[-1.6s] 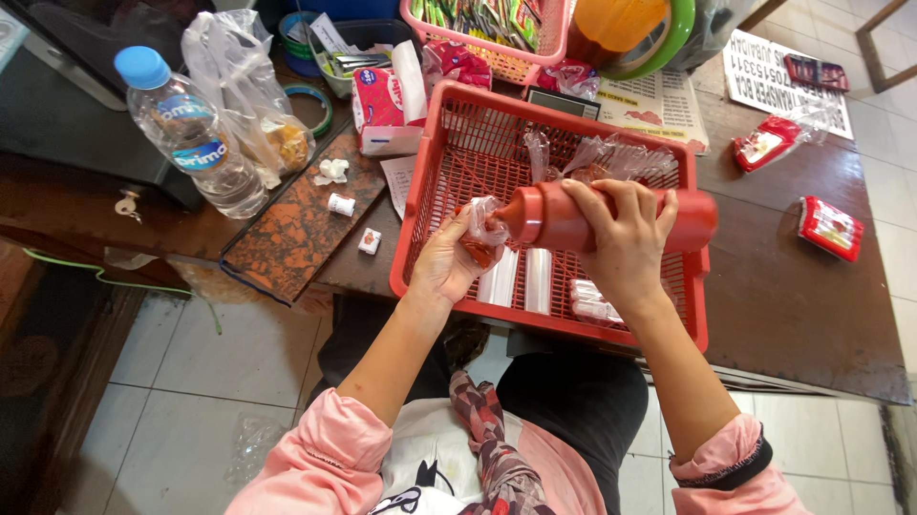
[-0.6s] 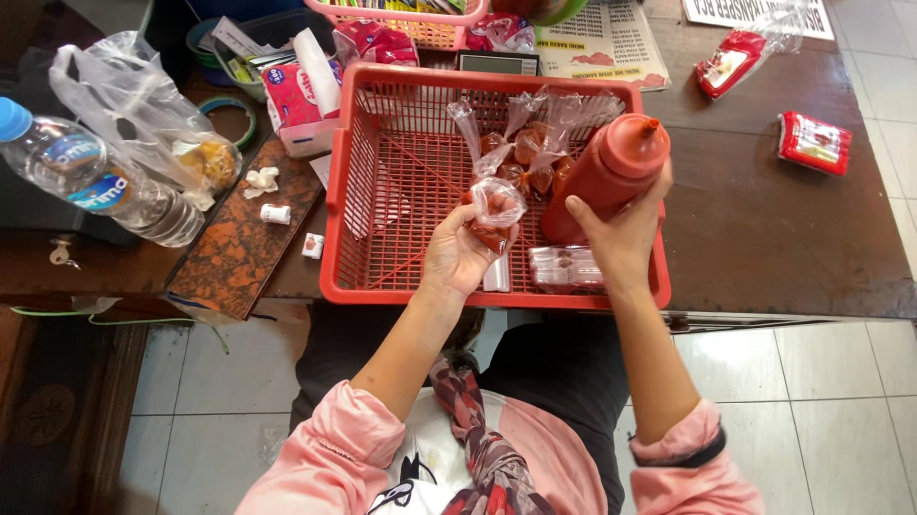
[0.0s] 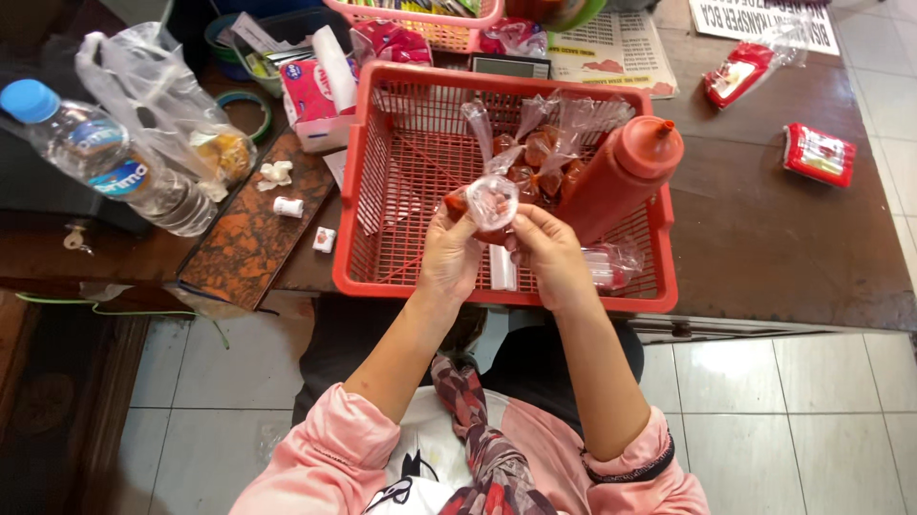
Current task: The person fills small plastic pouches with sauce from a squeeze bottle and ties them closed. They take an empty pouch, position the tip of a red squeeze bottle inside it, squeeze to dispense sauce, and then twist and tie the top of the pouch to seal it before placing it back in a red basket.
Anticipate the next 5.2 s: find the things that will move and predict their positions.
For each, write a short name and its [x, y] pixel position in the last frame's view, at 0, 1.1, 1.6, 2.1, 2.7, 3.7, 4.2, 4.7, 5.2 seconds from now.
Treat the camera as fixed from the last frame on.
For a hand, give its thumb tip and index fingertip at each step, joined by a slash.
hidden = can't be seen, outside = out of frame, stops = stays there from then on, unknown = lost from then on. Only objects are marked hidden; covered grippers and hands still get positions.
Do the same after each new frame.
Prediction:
sauce-filled plastic pouch: [486, 209] [464, 232] [464, 221] [475, 225] [485, 198] [462, 231] [499, 185] [451, 218] [469, 232]
left hand: [485, 204]/[473, 188] [460, 214]/[459, 207] [461, 208]/[446, 179] [485, 232]/[486, 220] [469, 183]/[473, 154] [482, 205]/[487, 247] [470, 211]/[465, 238] [458, 226]/[449, 221] [476, 203]/[466, 200]
right hand: [514, 220]/[503, 210] [474, 220]/[479, 197] [484, 208]/[484, 190] [498, 196]/[488, 179] [501, 210]/[489, 170] [531, 104]/[540, 175] [426, 226]/[433, 181] [461, 219]/[482, 228] [458, 210]/[462, 237]

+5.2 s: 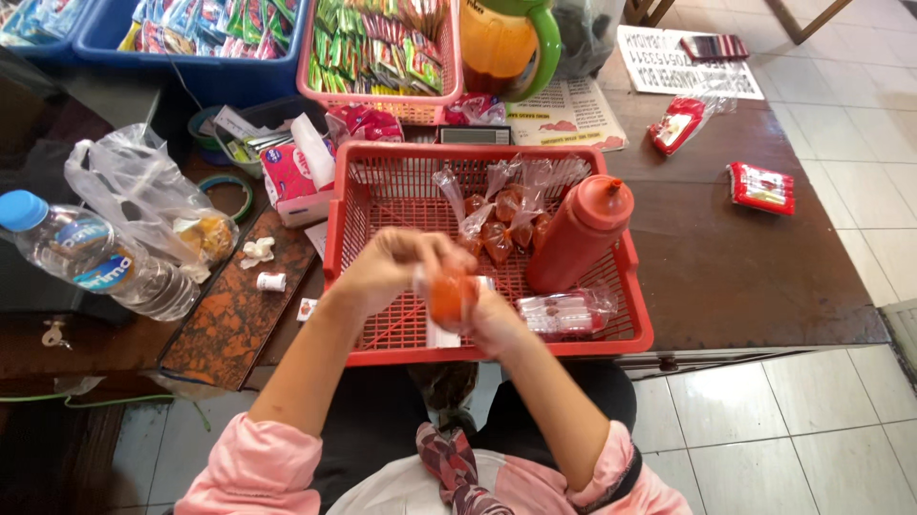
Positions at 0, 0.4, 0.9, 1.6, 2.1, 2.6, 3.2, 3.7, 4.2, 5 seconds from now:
sauce-filled plastic pouch: [450, 295] [458, 246] [464, 237] [458, 254] [473, 266] [470, 292] [431, 212] [455, 201] stops
empty clear plastic pouch: hidden hidden hidden hidden hidden hidden hidden hidden [483, 311] [506, 257]
left hand: [454, 268]/[444, 266] [462, 235]/[465, 224] [461, 226]/[464, 221] [454, 229]/[449, 230] [477, 248]/[482, 250] [475, 291]/[470, 302] [415, 205]/[405, 183] [420, 231]/[417, 219] [470, 264]/[462, 268] [484, 321]/[487, 313]
right hand: [438, 274]/[444, 299] [468, 218]/[460, 244] [466, 238]/[467, 233] [439, 258]/[455, 241] [490, 222]/[484, 256] [518, 218]/[516, 248] [420, 220]/[428, 202] [454, 205]/[466, 194] [483, 300]/[489, 295] [535, 222]/[539, 214]

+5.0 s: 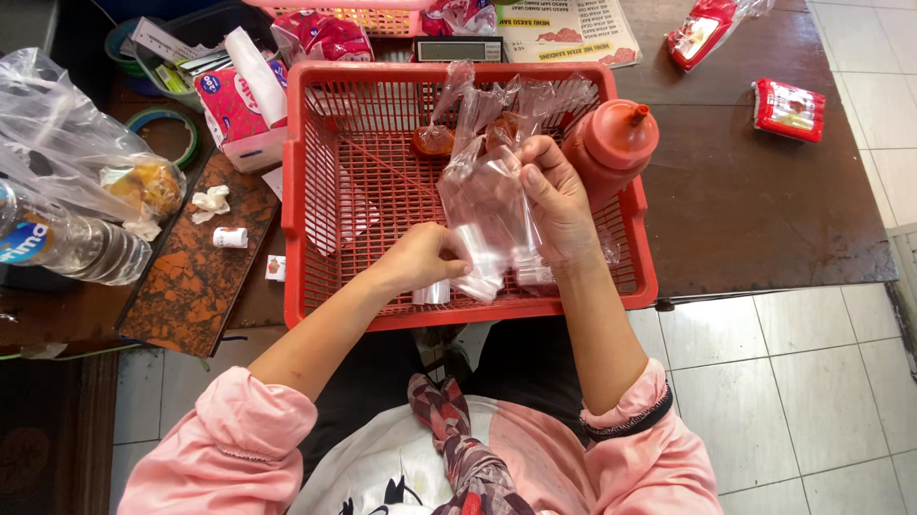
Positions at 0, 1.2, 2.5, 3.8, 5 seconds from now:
empty clear plastic pouch: [490, 207] [460, 180] [465, 206] [431, 203] [456, 212]
left hand: [468, 277]/[471, 267] [406, 167]/[419, 173] [428, 186]/[422, 174] [416, 177]/[414, 180] [460, 197]/[445, 222]
right hand: [524, 166]/[529, 155] [503, 174]/[510, 136] [502, 180]/[501, 202] [468, 196]/[456, 210] [459, 202]/[460, 196]

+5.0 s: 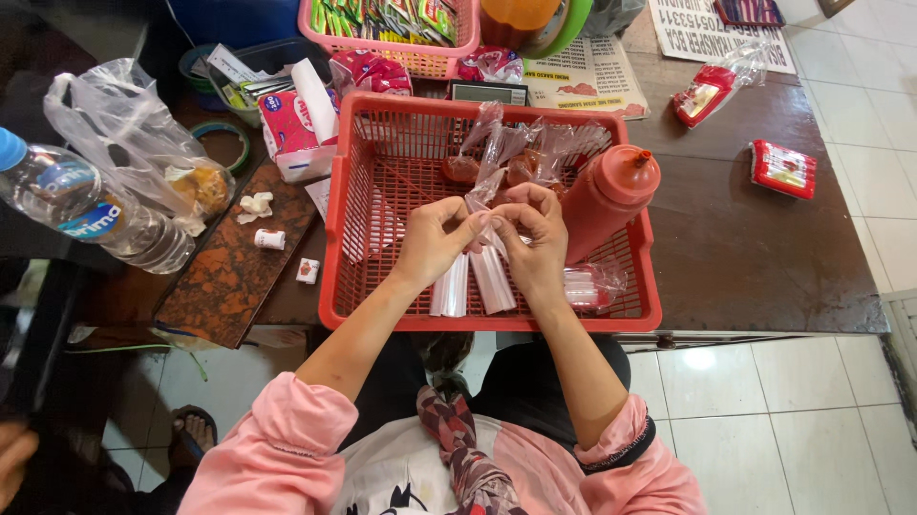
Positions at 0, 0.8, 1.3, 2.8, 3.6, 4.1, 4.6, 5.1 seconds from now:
empty clear plastic pouch: [486, 226] [479, 219] [479, 226] [495, 229] [460, 252] [451, 237] [457, 257] [450, 247]
left hand: [491, 213]/[475, 235] [481, 213]/[465, 197] [471, 230]/[472, 197] [482, 251]/[469, 215] [428, 241]/[428, 212] [429, 247]/[406, 201] [434, 256]/[431, 210] [425, 229]/[395, 211]
right hand: [490, 218]/[491, 212] [489, 216]/[492, 209] [479, 222]/[490, 215] [494, 221]/[513, 203] [482, 241]/[476, 224] [481, 235]/[489, 217] [481, 252]/[471, 219] [472, 259]/[483, 229]

